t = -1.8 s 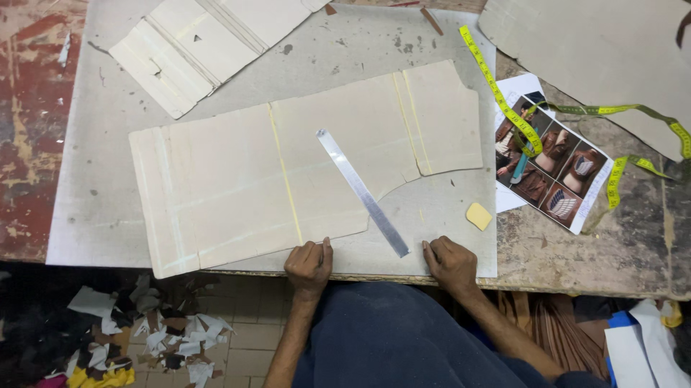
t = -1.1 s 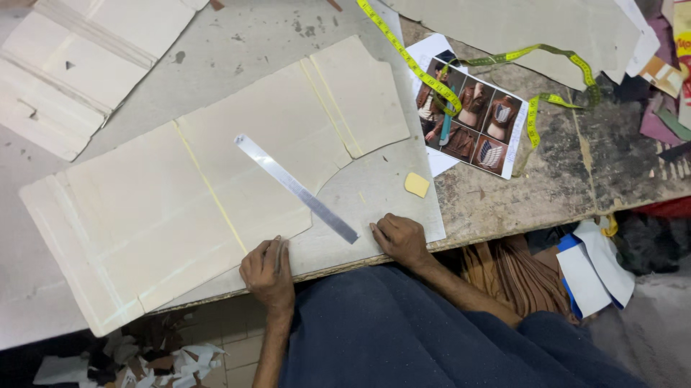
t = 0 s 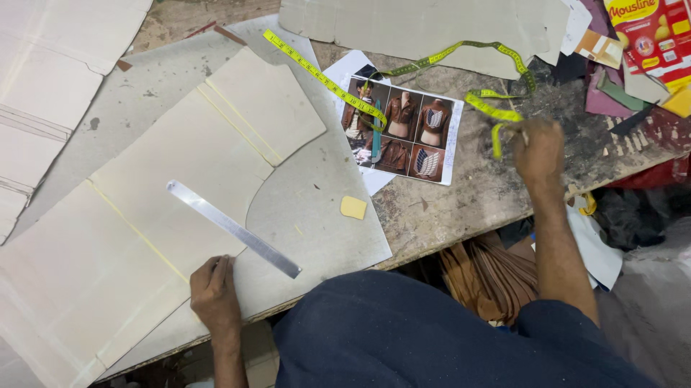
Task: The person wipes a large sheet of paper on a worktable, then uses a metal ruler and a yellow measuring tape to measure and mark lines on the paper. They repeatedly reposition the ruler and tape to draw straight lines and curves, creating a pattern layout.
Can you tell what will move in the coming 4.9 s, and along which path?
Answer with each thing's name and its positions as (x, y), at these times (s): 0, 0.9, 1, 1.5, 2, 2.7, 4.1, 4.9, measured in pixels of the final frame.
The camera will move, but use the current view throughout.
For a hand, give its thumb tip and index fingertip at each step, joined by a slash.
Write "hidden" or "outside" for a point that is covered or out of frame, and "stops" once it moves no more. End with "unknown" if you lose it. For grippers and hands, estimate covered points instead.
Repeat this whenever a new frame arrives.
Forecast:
yellow measuring tape: (475, 99) (406, 134) (397, 133) (400, 135) (405, 135) (403, 137) (392, 132) (396, 128)
left hand: (229, 264)/(225, 259) (233, 251)/(228, 249) (234, 251)/(228, 249) (234, 251)/(227, 248) (235, 250)/(230, 246) (236, 248)/(229, 246) (179, 268)/(200, 268) (177, 270)/(199, 268)
right hand: (517, 135)/(512, 133) (421, 156)/(425, 141) (419, 161)/(427, 135) (421, 166)/(430, 144) (424, 163)/(428, 145) (423, 162)/(427, 147) (418, 161)/(418, 148) (422, 160)/(424, 146)

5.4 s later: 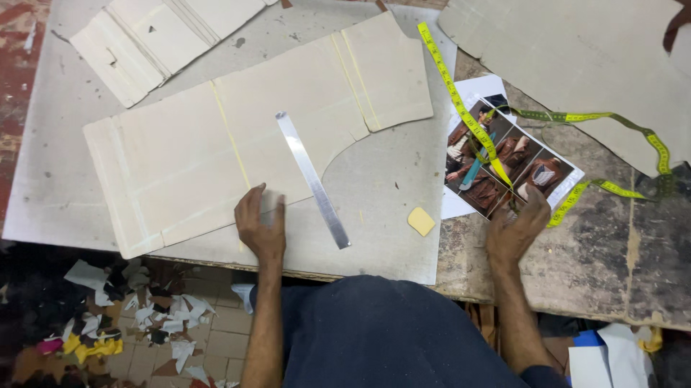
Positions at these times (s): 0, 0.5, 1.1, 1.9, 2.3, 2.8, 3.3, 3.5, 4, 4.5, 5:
yellow measuring tape: (500, 169) (495, 153) (476, 130) (378, 231) (335, 241) (315, 224) stops
metal ruler: (312, 180) (362, 178) (365, 168) (410, 146) stops
left hand: (284, 199)/(264, 189) (384, 233)/(357, 194) (395, 212)/(365, 181) (285, 241)/(281, 246) (271, 112)/(268, 108) (269, 77)/(263, 79) stops
right hand: (507, 206)/(531, 185) (484, 165)/(506, 137) (464, 131)/(473, 114) (393, 235)/(383, 224) (327, 225)/(330, 217) (309, 202)/(316, 191) (311, 202)/(315, 189) (312, 201)/(317, 199) stops

